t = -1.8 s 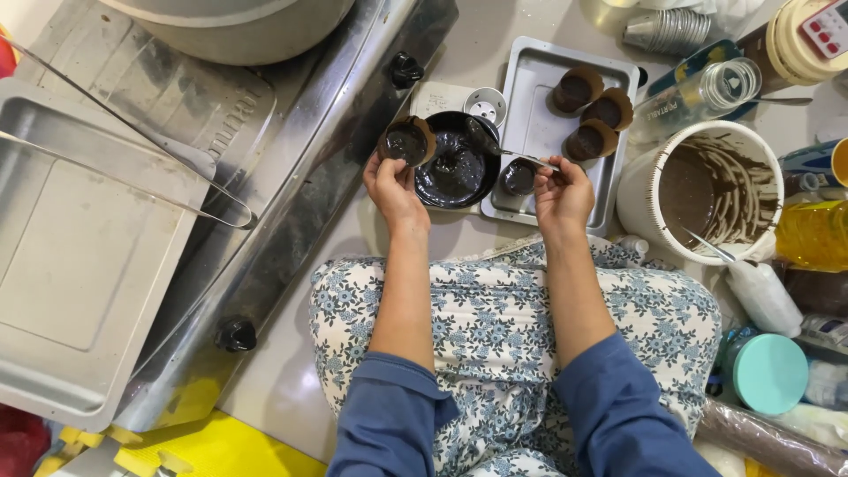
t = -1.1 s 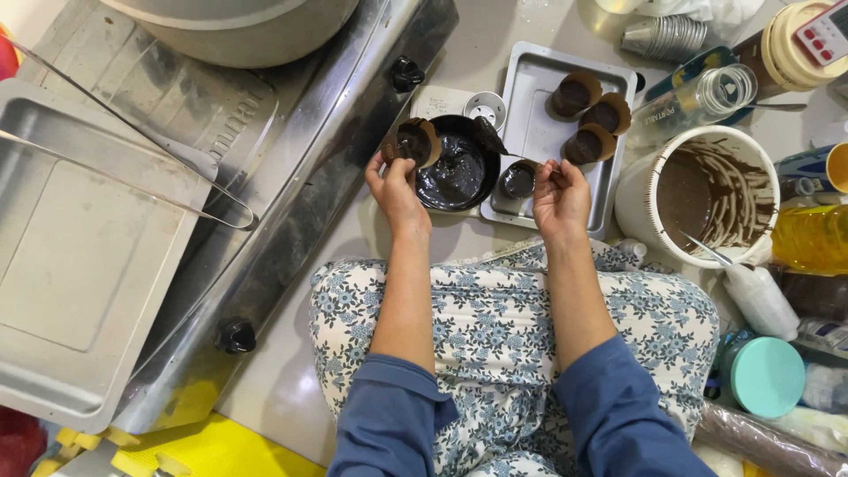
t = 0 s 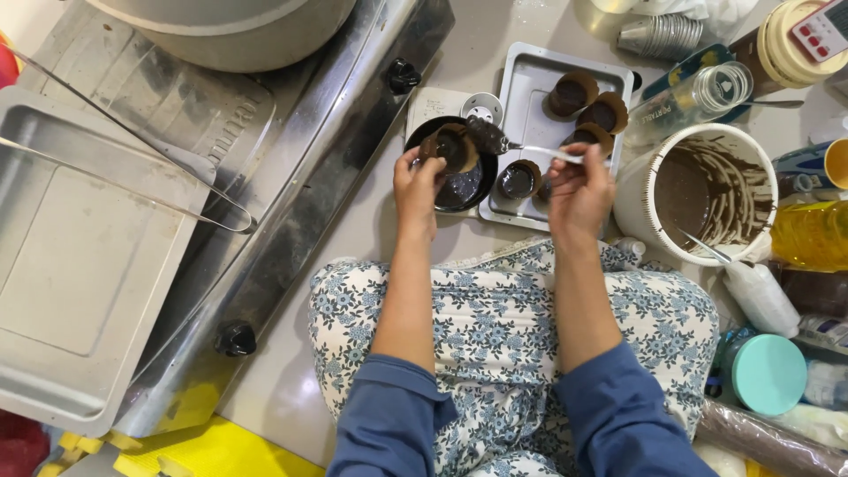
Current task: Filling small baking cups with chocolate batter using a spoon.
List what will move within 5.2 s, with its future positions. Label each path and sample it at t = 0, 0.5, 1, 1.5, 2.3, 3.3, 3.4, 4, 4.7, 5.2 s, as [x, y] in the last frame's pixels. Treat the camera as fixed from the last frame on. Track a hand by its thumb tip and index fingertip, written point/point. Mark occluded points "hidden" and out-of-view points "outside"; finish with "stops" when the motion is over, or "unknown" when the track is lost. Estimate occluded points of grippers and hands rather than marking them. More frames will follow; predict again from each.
metal spoon: [523, 147] [500, 170] [495, 175] [499, 177] [499, 176] [488, 176] [489, 175] [539, 153] [506, 159] hidden
brown paper baking cup: [450, 148] [456, 146] [457, 142] [455, 143] [455, 143] [452, 145] [451, 144] [450, 145] [427, 137] [496, 171]
left hand: [442, 161]/[421, 147] [434, 159]/[434, 143] [436, 157]/[433, 143] [434, 158]/[431, 143] [434, 159]/[431, 144] [432, 161]/[429, 146] [431, 161]/[428, 146] [431, 160]/[426, 147] [411, 159]/[401, 144] [467, 171]/[480, 152]
right hand: [601, 146]/[576, 148] [521, 208]/[510, 194] [509, 212]/[497, 194] [511, 217]/[499, 196] [510, 221]/[499, 200] [498, 217]/[486, 199] [499, 216]/[488, 198] [601, 186]/[572, 170] [541, 165]/[525, 173] [476, 203]/[514, 134]

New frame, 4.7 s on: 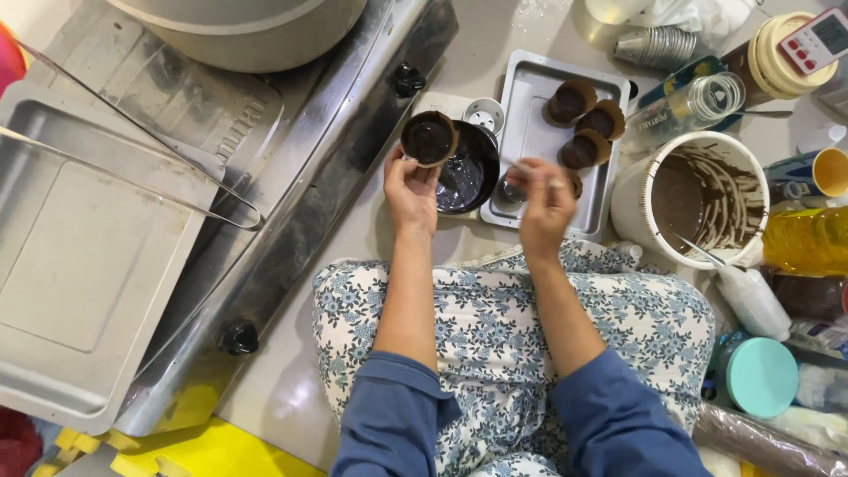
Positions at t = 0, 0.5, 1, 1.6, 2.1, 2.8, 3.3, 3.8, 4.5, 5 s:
metal spoon: [506, 160] hidden hidden [480, 192] [480, 192] [480, 192] [480, 192] [480, 192] [476, 165] [469, 182]
brown paper baking cup: [429, 138] [496, 172] [509, 186] [583, 160] [531, 134] stops
brown paper baking cup: [584, 150] [584, 150] [584, 150] [584, 150] [584, 150] [580, 144] [584, 123] [486, 136] [410, 150] [414, 148]
left hand: [414, 159]/[404, 144] [469, 171]/[481, 153] [475, 169]/[483, 155] [483, 150]/[478, 140] [498, 133]/[492, 122] [505, 137]/[500, 127] [509, 142]/[500, 129] [478, 137]/[463, 132] [395, 145]/[392, 149] [396, 146]/[396, 148]
right hand: [542, 166]/[526, 173] [478, 203]/[516, 135] [493, 210]/[526, 155] [562, 167]/[615, 149] [517, 145]/[558, 108] [591, 146]/[608, 147] [609, 126]/[609, 126] [547, 134]/[536, 133] [488, 160]/[480, 160] [483, 170]/[475, 175]

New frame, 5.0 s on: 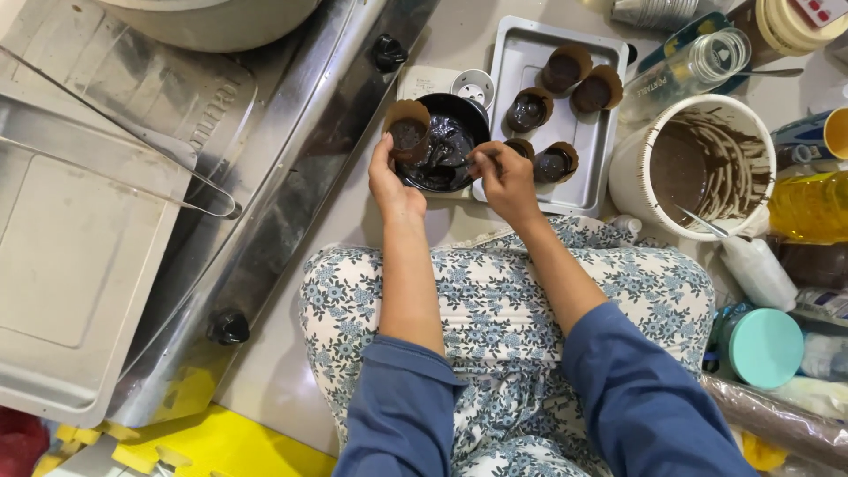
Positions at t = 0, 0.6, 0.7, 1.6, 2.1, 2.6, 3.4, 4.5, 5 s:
metal spoon: [466, 164] [491, 155] [499, 146] [515, 146] [478, 187] [467, 198] [468, 190] [474, 187] [472, 183]
brown paper baking cup: [407, 130] [381, 133] [372, 128] [434, 137] [415, 170] [425, 162] [433, 157] stops
left hand: [387, 129]/[389, 130] [361, 130]/[365, 139] [360, 132]/[352, 133] [399, 126]/[410, 125] [358, 152]/[399, 158] [376, 130]/[411, 134] [385, 131]/[415, 128] stops
right hand: [480, 152]/[471, 158] [526, 148]/[519, 145] [541, 142]/[534, 140] [541, 153]/[528, 155] [515, 208]/[506, 206] [496, 228]/[481, 226] [492, 228]/[481, 223] [498, 227]/[487, 226] [504, 212]/[486, 216]

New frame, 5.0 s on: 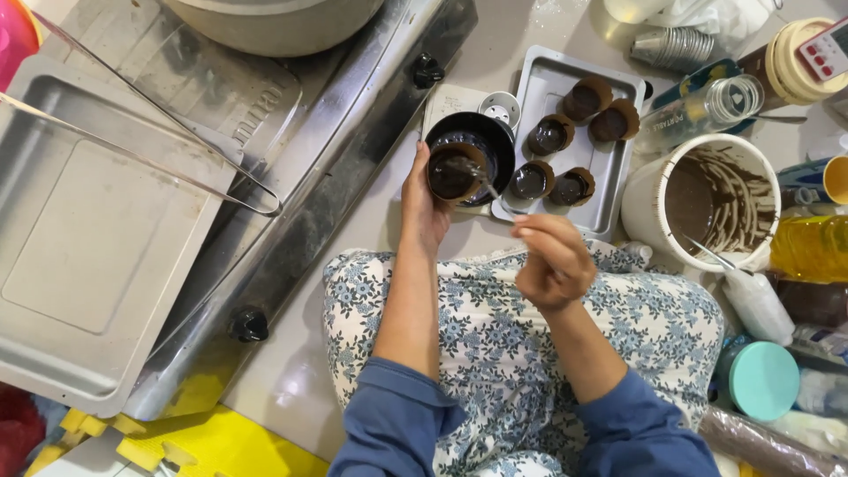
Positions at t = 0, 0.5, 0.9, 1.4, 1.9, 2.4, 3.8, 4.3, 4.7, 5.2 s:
metal spoon: [500, 200] [538, 157] [556, 130] [482, 181] [496, 182] [542, 160] [506, 190] [511, 187] [515, 189] [523, 186]
brown paper baking cup: [456, 172] [445, 163] [431, 155] [410, 162] [418, 162] [416, 153] [464, 151] [466, 154] stops
left hand: [418, 145]/[439, 150] [411, 138]/[429, 143] [406, 140]/[411, 142] [385, 144]/[384, 143] [394, 141]/[393, 143] [395, 141]/[393, 151] [436, 137]/[447, 139] [441, 137]/[445, 143] [443, 139]/[445, 144] [446, 144]/[448, 142]
right hand: [537, 230]/[519, 232] [597, 160]/[592, 153] [617, 144]/[607, 137] [491, 182]/[478, 176] [534, 173]/[524, 173] [591, 164]/[583, 160] [533, 206]/[515, 208] [538, 210]/[521, 210] [542, 218]/[527, 214] [552, 215]/[538, 211]

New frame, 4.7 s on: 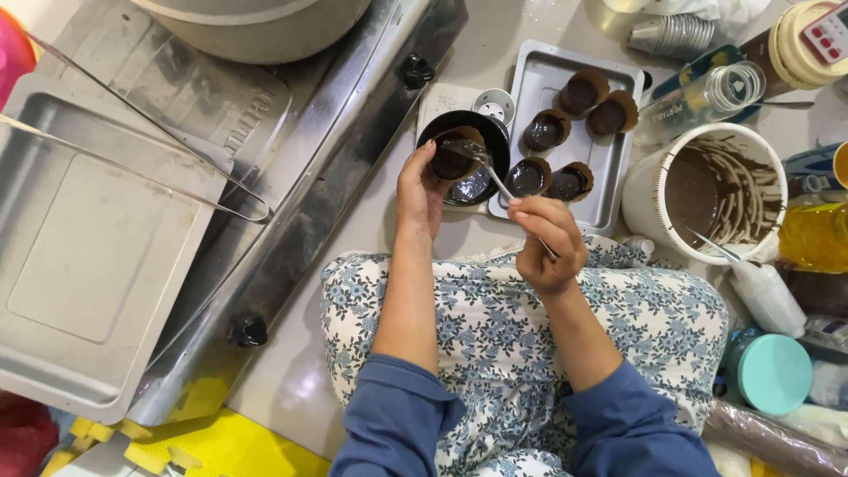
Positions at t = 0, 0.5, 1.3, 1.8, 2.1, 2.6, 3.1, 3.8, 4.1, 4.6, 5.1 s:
metal spoon: [502, 187] [510, 184] [516, 175] [510, 180] [513, 179] [525, 171] [516, 173] [518, 174] [539, 173] [568, 160] [524, 153]
left hand: [432, 138]/[435, 143] [436, 143]/[438, 140] [439, 145]/[440, 140] [441, 146]/[446, 141] [442, 146]/[449, 146] [441, 146]/[443, 143] [443, 149]/[447, 144] [446, 151]/[448, 141] [437, 150]/[441, 143] [432, 149]/[435, 144] [426, 142]/[430, 144]
right hand: [531, 215]/[515, 212] [540, 212]/[526, 208] [552, 193]/[535, 188] [537, 187]/[523, 188] [538, 187]/[526, 187] [561, 166]/[549, 162] [547, 163]/[535, 158] [547, 177]/[531, 176] [572, 178]/[558, 172] [633, 166]/[625, 157] [574, 150]/[560, 154]

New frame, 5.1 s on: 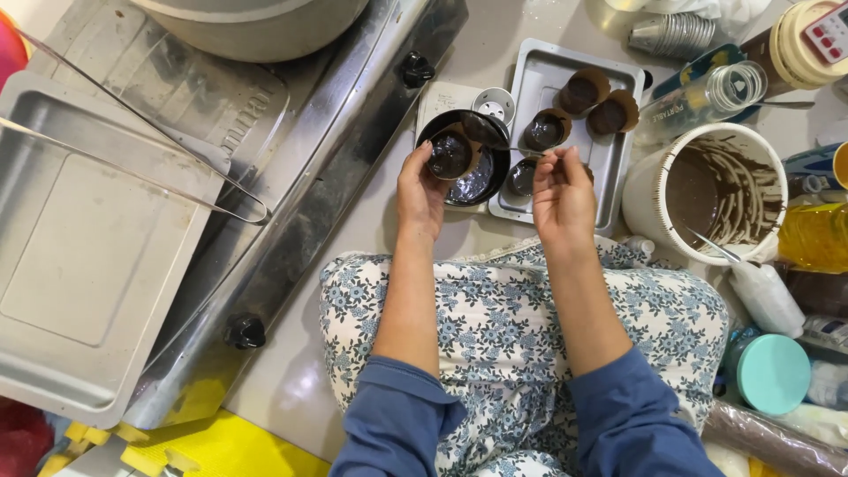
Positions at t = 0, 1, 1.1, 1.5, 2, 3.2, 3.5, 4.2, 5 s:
metal spoon: [526, 151] [455, 204] stops
brown paper baking cup: [452, 152] [475, 167] [484, 168] [534, 169] [621, 132] [575, 155] stops
brown paper baking cup: [612, 114] [612, 114] [612, 114] [612, 114] [612, 114] [614, 115] [625, 116] [536, 178] [453, 166]
left hand: [428, 140]/[431, 142] [452, 155]/[458, 140] [462, 154]/[471, 143] [510, 157]/[512, 149] [526, 135]/[526, 137] [536, 133]/[542, 134] [538, 134]/[544, 134] [551, 185]/[525, 156] [454, 176]/[428, 156]
right hand: [577, 148]/[562, 152] [455, 191]/[506, 123] [464, 189]/[514, 124] [516, 194]/[568, 129] [600, 145]/[649, 121] [626, 130]/[612, 146] [624, 138]/[620, 143] [565, 169]/[572, 176] [485, 198]/[477, 155]

